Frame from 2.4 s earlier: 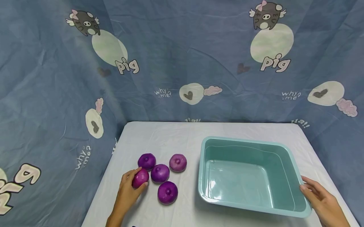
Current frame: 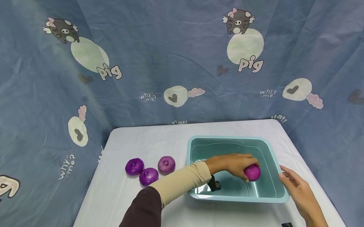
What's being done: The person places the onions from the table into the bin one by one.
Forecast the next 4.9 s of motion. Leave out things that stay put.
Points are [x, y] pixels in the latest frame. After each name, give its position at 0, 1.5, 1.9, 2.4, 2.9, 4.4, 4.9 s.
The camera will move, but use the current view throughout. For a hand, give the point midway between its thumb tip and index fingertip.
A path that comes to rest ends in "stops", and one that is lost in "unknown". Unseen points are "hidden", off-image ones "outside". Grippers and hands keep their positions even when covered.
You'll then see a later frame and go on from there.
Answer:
magenta onion: [251, 172] [253, 192] [251, 189] stops
purple onion: [155, 191] [155, 191] [155, 191] [155, 191] [155, 191] [158, 190] [160, 176]
left hand: [247, 174] [249, 192] [252, 183] [234, 163] [177, 156] [157, 189] [159, 175]

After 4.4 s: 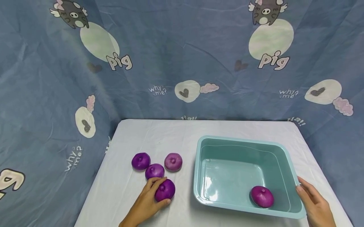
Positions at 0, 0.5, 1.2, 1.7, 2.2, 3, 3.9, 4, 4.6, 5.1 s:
purple onion: [165, 190] [168, 177] [185, 157] [215, 154] [235, 156] [257, 167] [257, 171] [258, 171] [255, 173] [256, 173]
left hand: [164, 188] [166, 175] [183, 156] [214, 153] [233, 156] [253, 167] [253, 171] [253, 172] stops

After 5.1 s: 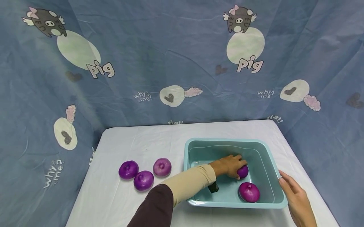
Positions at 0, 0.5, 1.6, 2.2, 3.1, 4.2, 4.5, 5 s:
purple onion: [129, 170] [129, 170] [129, 170] [129, 170] [128, 169] [126, 169] [129, 165] [138, 159]
left hand: [237, 171] [238, 171] [211, 153] [151, 150] [124, 167] [123, 167] [127, 163] [135, 158]

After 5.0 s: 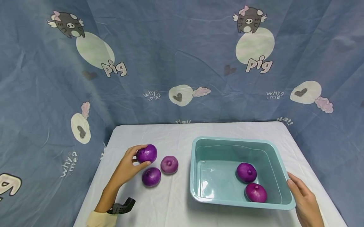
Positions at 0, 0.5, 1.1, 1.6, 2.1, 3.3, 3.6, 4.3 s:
purple onion: [147, 154] [161, 146] [191, 142] [217, 143] [235, 157] [243, 179] [241, 185] [240, 193]
left hand: [144, 153] [158, 146] [188, 142] [212, 144] [231, 159] [238, 181] [235, 186] [235, 193]

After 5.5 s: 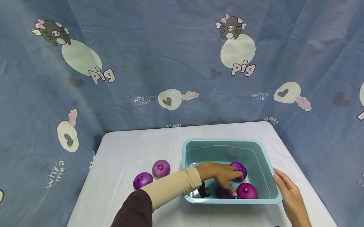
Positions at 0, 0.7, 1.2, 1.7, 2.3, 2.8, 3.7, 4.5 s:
purple onion: [143, 181] [143, 181] [143, 181] [142, 181] [143, 181] [143, 180] [146, 172] [166, 154]
left hand: [234, 187] [208, 157] [148, 160] [138, 177] [141, 178] [141, 178] [144, 171] [164, 153]

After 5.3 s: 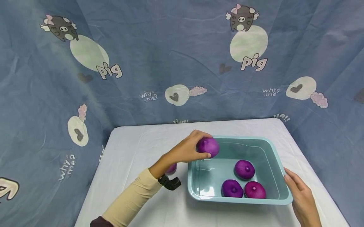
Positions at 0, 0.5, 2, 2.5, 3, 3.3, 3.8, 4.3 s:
purple onion: [208, 147] [223, 153] [228, 166] [227, 168] [227, 168] [227, 168] [224, 167] [224, 167]
left hand: [205, 147] [220, 152] [225, 165] [224, 167] [224, 168] [226, 167] [221, 154] [182, 147]

